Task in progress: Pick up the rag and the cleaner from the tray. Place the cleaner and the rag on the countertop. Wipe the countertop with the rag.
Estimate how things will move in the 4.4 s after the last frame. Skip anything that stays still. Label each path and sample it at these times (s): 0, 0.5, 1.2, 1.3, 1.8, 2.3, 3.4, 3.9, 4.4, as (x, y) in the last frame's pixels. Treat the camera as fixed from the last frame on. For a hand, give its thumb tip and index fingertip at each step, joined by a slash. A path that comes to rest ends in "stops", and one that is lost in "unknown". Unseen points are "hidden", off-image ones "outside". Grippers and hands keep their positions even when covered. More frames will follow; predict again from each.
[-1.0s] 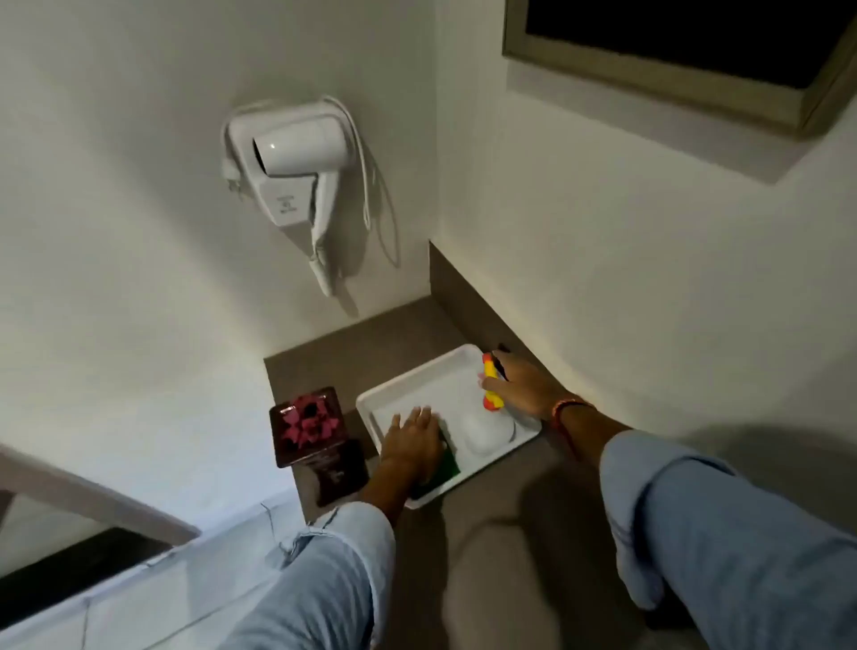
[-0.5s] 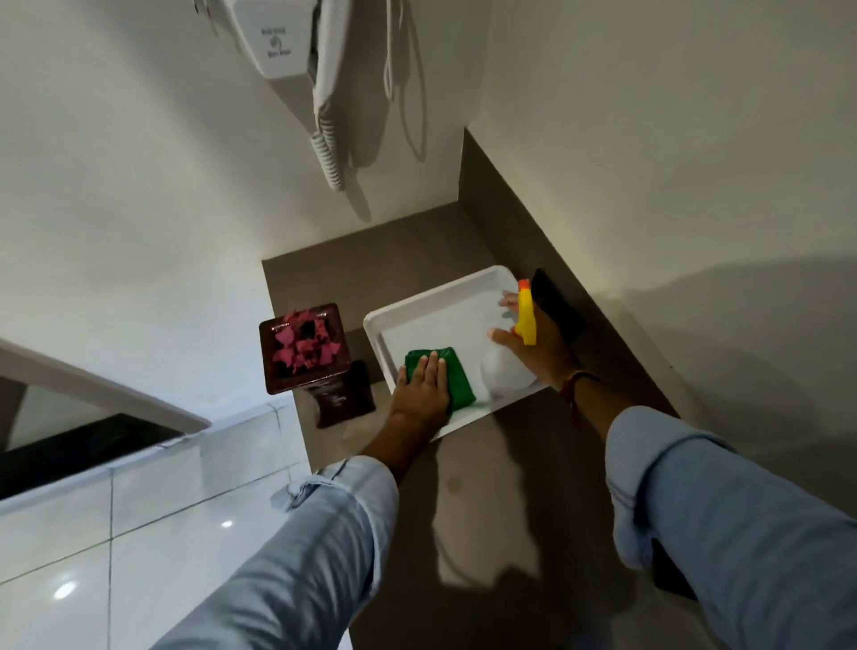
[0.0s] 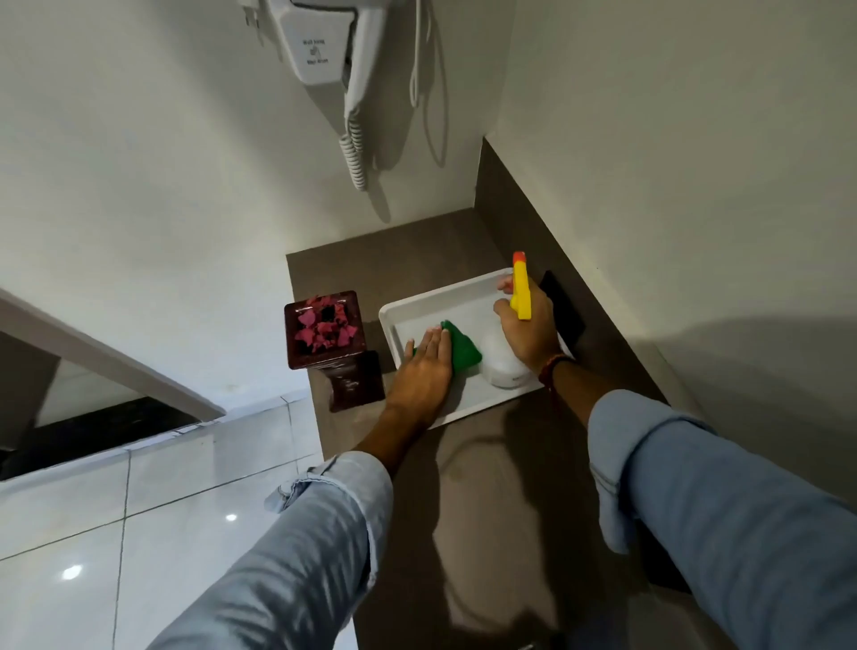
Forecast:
green rag: (458, 350) (345, 458) (334, 469) (343, 463) (366, 418) (311, 414) (354, 394) (344, 377) (325, 390)
white spray bottle with yellow nozzle: (513, 334) (408, 533) (449, 466) (479, 415) (509, 334) (499, 350) stops
left hand: (446, 371)/(443, 329) (346, 477)/(328, 443) (333, 480)/(324, 463) (344, 471)/(333, 454) (366, 426)/(349, 415) (323, 431)/(311, 414) (352, 422)/(340, 427) (381, 387)/(334, 386) (344, 404)/(313, 403)
right hand: (501, 302)/(510, 276) (381, 454)/(390, 463) (429, 402)/(429, 400) (457, 360)/(459, 350) (490, 298)/(500, 275) (457, 372)/(475, 379) (349, 360)/(336, 289) stops

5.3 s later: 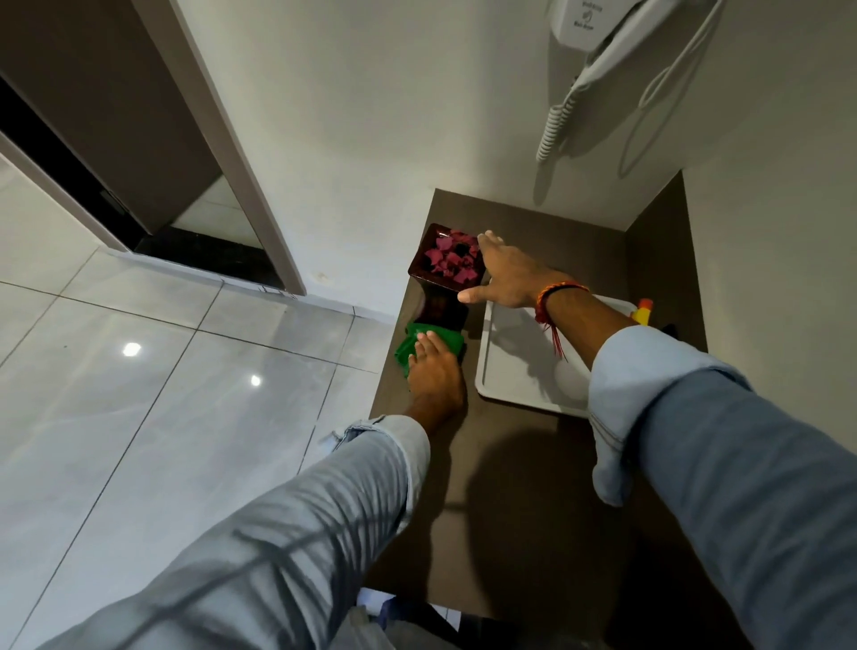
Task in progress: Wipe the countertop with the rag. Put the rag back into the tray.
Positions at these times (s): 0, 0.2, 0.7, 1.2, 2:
green rag: (428, 343) (434, 355) (411, 306) (447, 340) (520, 358)
left hand: (451, 374)/(427, 333) (432, 360)/(423, 352) (421, 329)/(412, 297) (442, 345)/(437, 326) (509, 344)/(494, 333)
right hand: (458, 299)/(484, 232) (459, 299)/(483, 231) (460, 299)/(480, 233) (475, 272)/(503, 244) (537, 349)/(536, 341)

